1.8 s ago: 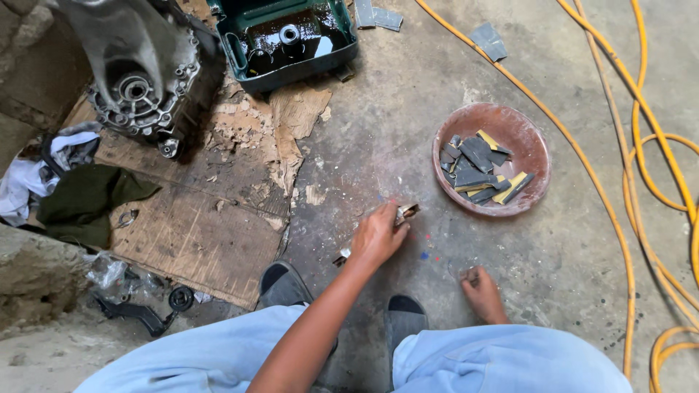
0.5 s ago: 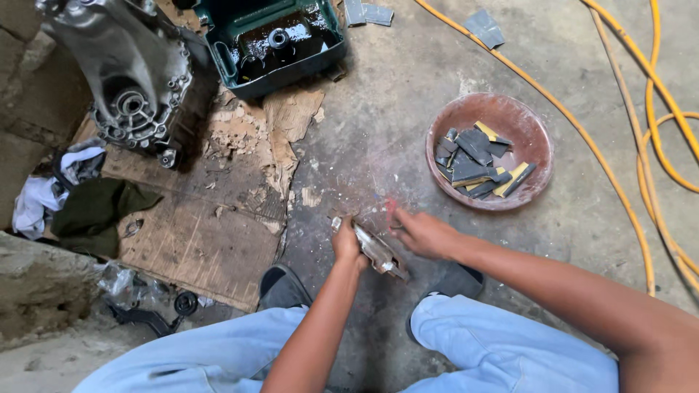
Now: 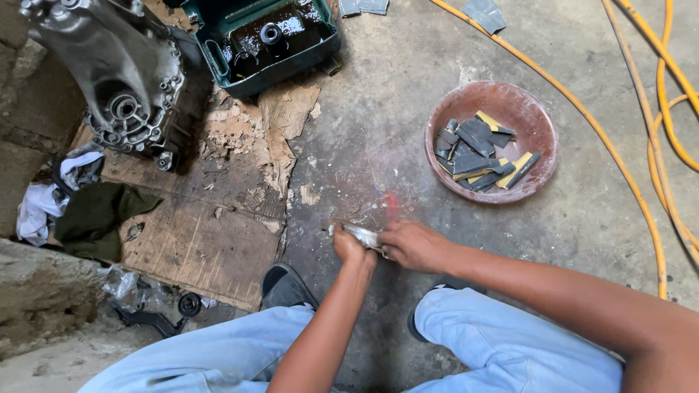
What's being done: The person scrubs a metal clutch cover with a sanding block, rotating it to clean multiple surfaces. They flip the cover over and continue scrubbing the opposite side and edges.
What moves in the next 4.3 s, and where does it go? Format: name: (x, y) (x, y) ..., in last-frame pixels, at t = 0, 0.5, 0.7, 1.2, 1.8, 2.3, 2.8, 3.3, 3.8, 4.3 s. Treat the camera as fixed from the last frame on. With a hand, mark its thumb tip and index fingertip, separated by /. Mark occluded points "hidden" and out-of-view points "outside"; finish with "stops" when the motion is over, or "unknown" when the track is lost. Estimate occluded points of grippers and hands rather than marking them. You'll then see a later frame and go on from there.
left hand: (338, 222)/(352, 214) (335, 223)/(347, 216) (339, 224)/(349, 219) (343, 225)/(345, 224) (333, 221)/(336, 221) (339, 219)/(336, 221) (338, 220)/(338, 221) (336, 219)/(341, 218) stops
right hand: (388, 254)/(383, 246) (395, 257)/(387, 253) (396, 252)/(393, 248) (402, 255)/(402, 254) (400, 245)/(395, 236) (406, 255)/(400, 250) (398, 246)/(391, 239) (397, 251)/(388, 247) (399, 257)/(393, 255) (400, 253)/(392, 247)

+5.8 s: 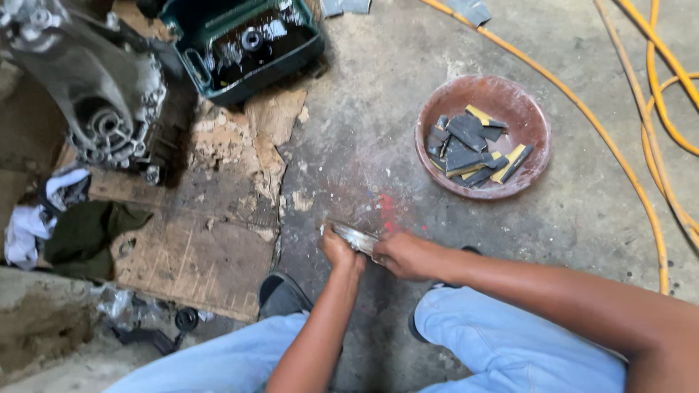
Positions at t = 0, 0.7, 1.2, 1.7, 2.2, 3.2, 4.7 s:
round metal clutch cover: (355, 238) (355, 240) (353, 238) (355, 242) (354, 247) (351, 257) (360, 254)
left hand: (329, 222)/(339, 218) (328, 223)/(335, 219) (328, 224)/(334, 220) (326, 226)/(336, 223) (323, 229)/(336, 226) (322, 222)/(353, 227) (349, 222)/(352, 218)
right hand: (387, 260)/(380, 256) (386, 256)/(383, 251) (384, 252)/(380, 248) (391, 257)/(384, 253) (399, 263)/(393, 258) (370, 237)/(371, 236) (384, 218)/(379, 187)

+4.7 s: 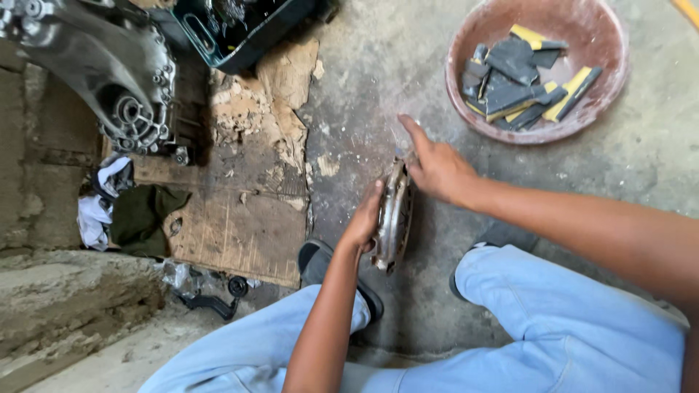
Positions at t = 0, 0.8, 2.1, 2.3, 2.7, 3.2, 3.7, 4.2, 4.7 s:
round metal clutch cover: (393, 215) (388, 218) (374, 188) (388, 184) (399, 183) (400, 188) (400, 190) (395, 190) (393, 183)
small gray sanding piece: hidden hidden hidden hidden (449, 178) (425, 157) (419, 157) (412, 157) (417, 152)
left hand: (377, 183)/(382, 177) (410, 176)/(407, 195) (374, 197)/(358, 189) (393, 201)/(371, 183) (408, 201)/(388, 175) (405, 212)/(387, 182) (407, 214)/(388, 183) (400, 207)/(382, 181) (402, 198)/(384, 179)
right hand: (415, 174)/(407, 140) (454, 167)/(428, 150) (450, 170)/(446, 151) (435, 180)/(425, 165) (463, 182)/(441, 181) (435, 163)/(427, 157) (422, 179)/(417, 173) (416, 166)/(415, 155) (405, 156)/(407, 149)

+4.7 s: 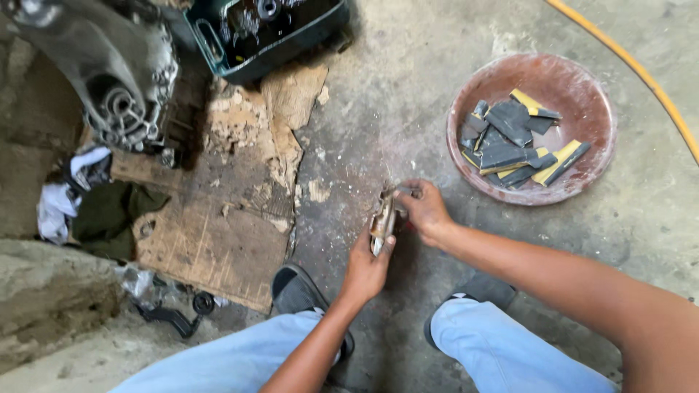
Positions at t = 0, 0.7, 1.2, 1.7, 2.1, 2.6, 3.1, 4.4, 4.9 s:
round metal clutch cover: (383, 222) (378, 218) (378, 214) (377, 223) (381, 232) (378, 240) (348, 242) (340, 250) (346, 246)
small gray sanding piece: (410, 192) (398, 204) (395, 215) (395, 218) (397, 199) (403, 208) (408, 215) (367, 224) (366, 219)
left hand: (391, 238)/(375, 215) (378, 232)/(377, 224) (371, 230)/(377, 225) (373, 243)/(379, 233) (373, 244)/(377, 235) (365, 240)/(368, 250) (312, 235)/(326, 237) (299, 240)/(314, 239) (309, 237)/(325, 234)
right hand: (397, 194)/(401, 187) (386, 204)/(392, 209) (385, 213)/(391, 207) (388, 220)/(395, 210) (389, 207)/(400, 192) (384, 191)/(393, 186) (401, 212)/(408, 206) (361, 222)/(359, 217) (356, 215)/(360, 211)

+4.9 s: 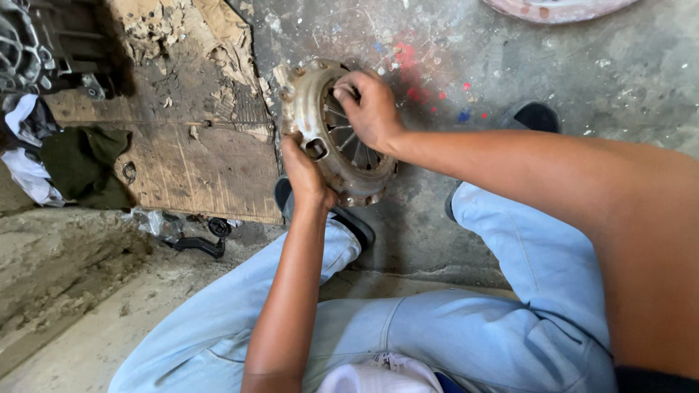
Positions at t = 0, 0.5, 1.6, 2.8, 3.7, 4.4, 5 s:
round metal clutch cover: (336, 134) (341, 136) (334, 134) (331, 131) (345, 132) (351, 134) (352, 135)
small gray sanding piece: (352, 93) (351, 91) (346, 114) (367, 155) (400, 162) (404, 146) (380, 99)
left hand: (288, 136)/(309, 126) (299, 141)/(315, 133) (293, 134)/(312, 124) (280, 137)/(304, 123) (309, 149)/(324, 136) (309, 151)/(323, 139) (314, 155)/(327, 142)
right hand: (338, 92)/(341, 84) (342, 97)/(343, 84) (338, 120)/(333, 112) (355, 166)/(352, 158) (385, 172)/(383, 165) (397, 148)/(399, 144) (379, 107)/(373, 100)

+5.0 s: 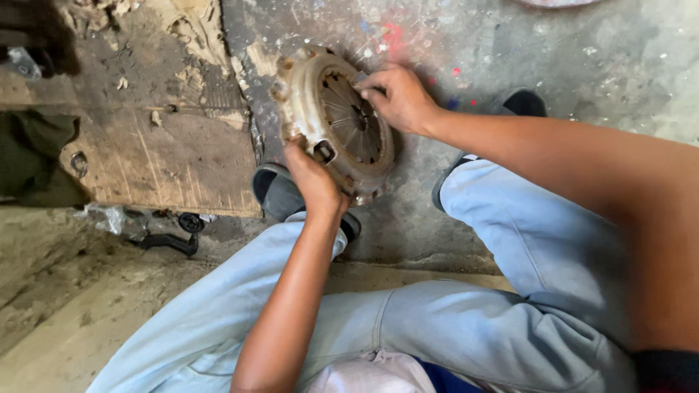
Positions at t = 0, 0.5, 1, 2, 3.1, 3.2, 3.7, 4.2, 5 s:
round metal clutch cover: (335, 122) (332, 125) (335, 120) (336, 113) (342, 131) (339, 128) (341, 112) (357, 115) (354, 112)
small gray sanding piece: (364, 83) (366, 115) (368, 150) hidden hidden hidden hidden hidden hidden
left hand: (294, 143)/(308, 130) (292, 144)/(306, 131) (302, 148)/(308, 135) (277, 119)/(286, 109) (280, 106)/(313, 93) (280, 106)/(312, 96) (311, 116)/(328, 123) (327, 110)/(344, 129) (323, 112)/(339, 128)
right hand: (363, 93)/(357, 85) (346, 97)/(340, 88) (375, 166)/(373, 162) (342, 71)/(335, 60) (328, 116)/(314, 105) (332, 115)/(316, 105) (346, 118)/(328, 102) (365, 109)/(362, 91) (363, 109)/(344, 98)

